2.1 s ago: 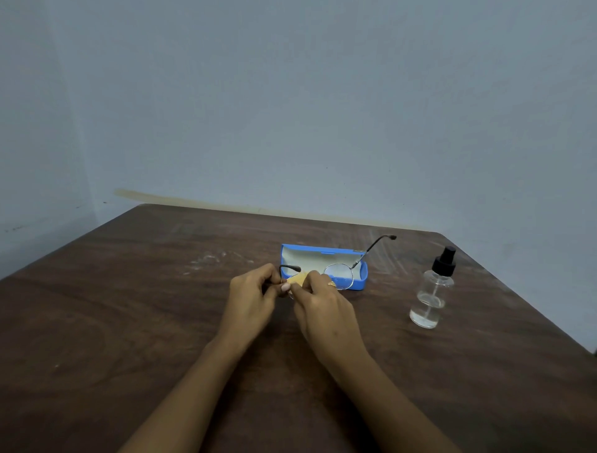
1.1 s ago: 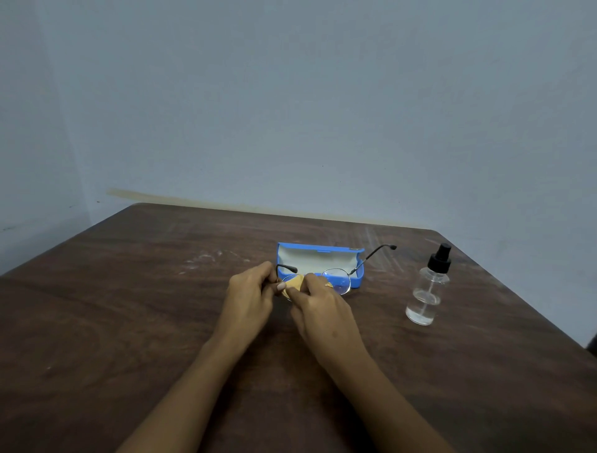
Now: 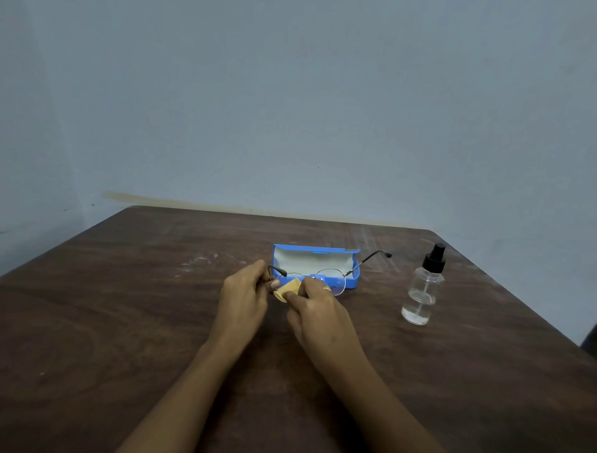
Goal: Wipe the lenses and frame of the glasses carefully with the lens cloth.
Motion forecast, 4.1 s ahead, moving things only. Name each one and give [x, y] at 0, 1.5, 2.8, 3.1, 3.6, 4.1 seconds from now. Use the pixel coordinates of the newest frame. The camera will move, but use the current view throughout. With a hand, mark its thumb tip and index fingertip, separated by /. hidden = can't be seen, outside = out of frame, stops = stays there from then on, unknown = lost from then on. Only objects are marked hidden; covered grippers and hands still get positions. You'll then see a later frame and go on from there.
round metal-frame glasses: [312, 278] [298, 278] [296, 284] [290, 286] [287, 285] [292, 280]
yellow lens cloth: [288, 289] [320, 274] [309, 284] [306, 290] [307, 290] [315, 292]
left hand: [271, 280]/[265, 288] [244, 274]/[252, 279] [244, 278]/[246, 282] [244, 274]/[241, 278] [238, 275]/[238, 278] [237, 278]/[238, 280]
right hand: [293, 313]/[288, 306] [327, 282]/[326, 287] [305, 290]/[307, 291] [301, 297]/[298, 294] [308, 304]/[299, 297] [319, 306]/[315, 308]

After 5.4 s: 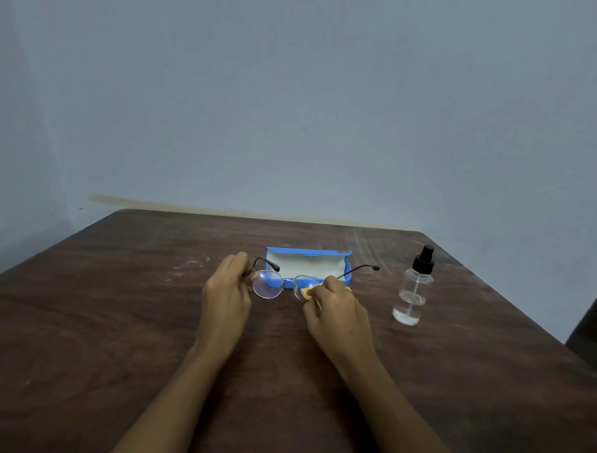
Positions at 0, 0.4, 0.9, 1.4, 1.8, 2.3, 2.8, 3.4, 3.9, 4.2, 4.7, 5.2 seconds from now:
round metal-frame glasses: [289, 282] [290, 281] [299, 269] [302, 241] [310, 246] [315, 255] [318, 252] [309, 251] [319, 257] [308, 251] [318, 260] [313, 262]
yellow lens cloth: [309, 291] [312, 294] [323, 278] [312, 271] [305, 258] [294, 265] [315, 259] [300, 269] [301, 265] [289, 275] [312, 268] [293, 275]
left hand: [240, 279]/[243, 281] [239, 277]/[240, 281] [261, 270]/[258, 277] [268, 265]/[269, 265] [275, 271]/[275, 273] [277, 276]/[275, 276] [280, 279]/[280, 280] [271, 275]/[271, 276] [280, 279]/[278, 281] [271, 275]/[273, 274] [281, 280]/[280, 282] [275, 278]/[275, 280]
right hand: [312, 292]/[309, 290] [316, 286]/[311, 286] [338, 266]/[327, 256] [323, 263]/[322, 246] [304, 266]/[301, 248] [285, 276]/[282, 262] [312, 268]/[309, 255] [302, 280]/[296, 268] [299, 276]/[295, 261] [287, 286]/[281, 270] [314, 277]/[310, 261] [297, 285]/[292, 270]

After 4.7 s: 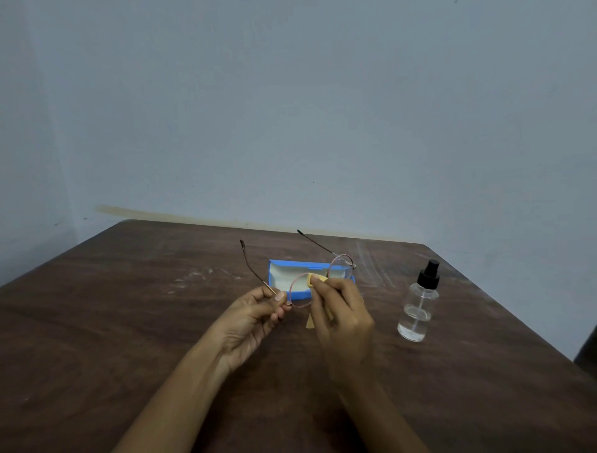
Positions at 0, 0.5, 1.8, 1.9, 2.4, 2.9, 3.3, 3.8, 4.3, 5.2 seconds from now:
round metal-frame glasses: [323, 274] [318, 276] [314, 271] [313, 269] [308, 266] [324, 289] [315, 287] [317, 283] [315, 282] [320, 289]
yellow lens cloth: [316, 282] [297, 289] [293, 290] [300, 287] [310, 302] [358, 281] [328, 277] [336, 276] [339, 289] [349, 294]
left hand: [285, 294]/[284, 296] [279, 291]/[279, 294] [273, 290]/[277, 292] [273, 291]/[276, 291] [271, 295]/[272, 291] [284, 302]/[283, 300] [287, 312]/[284, 300] [282, 319]/[281, 298] [270, 322]/[279, 294] [282, 315]/[281, 303]
right hand: [318, 291]/[314, 275] [301, 300]/[296, 284] [294, 301]/[290, 286] [305, 296]/[300, 282] [320, 289]/[314, 276] [359, 276]/[358, 261] [329, 288]/[325, 272] [337, 284]/[334, 271] [340, 284]/[338, 274] [352, 284]/[352, 270]

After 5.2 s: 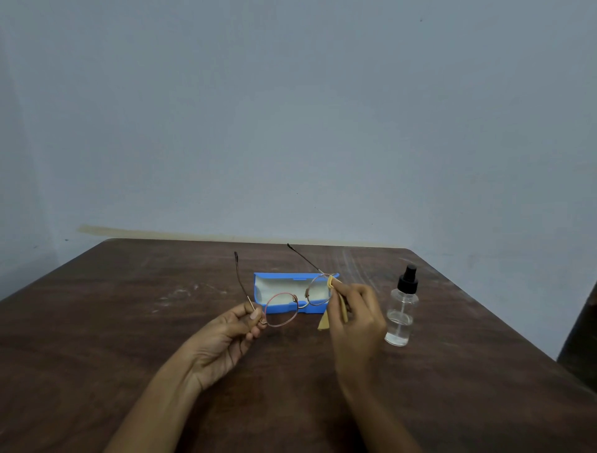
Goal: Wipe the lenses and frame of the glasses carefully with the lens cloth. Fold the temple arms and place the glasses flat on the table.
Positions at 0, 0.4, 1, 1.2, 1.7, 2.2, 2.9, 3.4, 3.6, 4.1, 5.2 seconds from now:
round metal-frame glasses: [302, 300] [301, 300] [298, 293] [295, 290] [296, 290] [302, 297] [302, 297] [296, 289] [295, 289] [291, 290] [320, 339]
yellow lens cloth: [331, 303] [317, 295] [321, 303] [311, 308] [314, 308] [313, 305] [324, 302] [310, 310] [307, 316] [326, 317] [408, 382]
left hand: [266, 328]/[264, 316] [270, 324]/[264, 316] [263, 327]/[263, 308] [272, 326]/[264, 310] [262, 324]/[264, 309] [267, 322]/[264, 315] [264, 329]/[261, 313] [272, 333]/[265, 307] [274, 330]/[266, 307] [253, 320]/[250, 311] [278, 330]/[281, 337]
right hand: [334, 293]/[333, 280] [324, 291]/[319, 279] [331, 288]/[330, 278] [320, 293]/[316, 282] [319, 295]/[317, 283] [321, 290]/[317, 279] [336, 288]/[334, 274] [320, 292]/[318, 278] [315, 293]/[311, 281] [330, 293]/[327, 288] [397, 350]/[395, 334]

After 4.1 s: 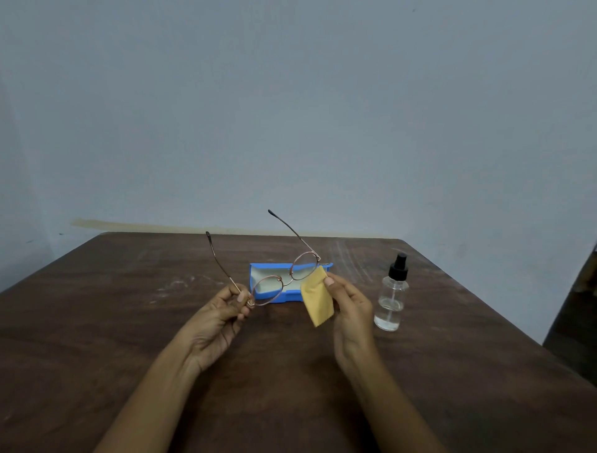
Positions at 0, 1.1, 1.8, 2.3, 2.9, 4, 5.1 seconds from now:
round metal-frame glasses: [286, 278] [315, 325] [312, 325] [298, 310] [299, 317] [300, 312] [295, 304]
yellow lens cloth: [317, 297] [394, 358] [406, 361] stops
left hand: [250, 308]/[247, 298] [274, 316]/[277, 324] [269, 311]/[273, 319] [256, 301]/[263, 305] [257, 304]/[263, 303] [256, 300]/[262, 288] [241, 306]/[269, 295]
right hand: [324, 281]/[320, 276] [388, 334]/[386, 319] [357, 299]/[355, 289] [335, 296]/[333, 282] [335, 303]/[322, 286] [341, 305]/[334, 305] [331, 304]/[327, 295]

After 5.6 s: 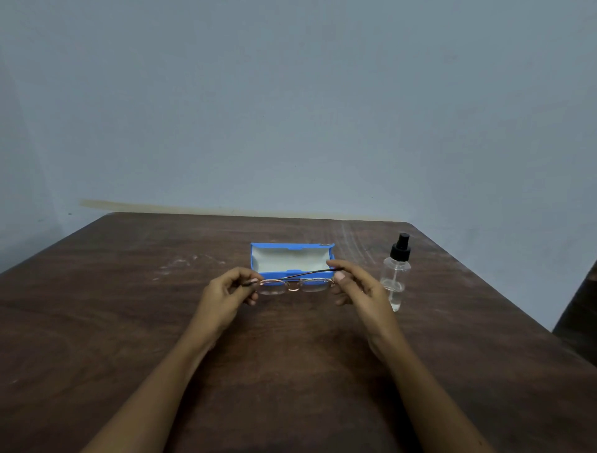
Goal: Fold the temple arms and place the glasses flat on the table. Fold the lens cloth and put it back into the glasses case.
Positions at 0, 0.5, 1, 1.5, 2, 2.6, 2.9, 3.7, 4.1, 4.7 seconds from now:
round metal-frame glasses: [294, 284] [296, 286] [296, 283] [295, 282] [295, 291] [294, 301] [294, 303] [295, 302] [319, 305] [319, 305]
yellow lens cloth: [395, 339] [395, 339] [395, 339] [395, 339] [395, 339] [395, 339] [395, 339] [395, 339] [395, 339] [424, 344]
left hand: [255, 280]/[263, 278] [255, 280]/[261, 276] [254, 276]/[262, 279] [256, 280]/[260, 283] [256, 286]/[260, 290] [257, 292]/[258, 298] [256, 296]/[258, 303] [252, 285]/[253, 294] [305, 286]/[311, 283] [414, 351]/[387, 322]
right hand: [337, 272]/[327, 260] [340, 275]/[330, 273] [331, 288]/[331, 273] [334, 284]/[338, 276] [335, 290]/[331, 287] [336, 296]/[328, 294] [334, 296]/[329, 295] [341, 289]/[334, 287] [358, 282]/[352, 282] [403, 311]/[390, 302]

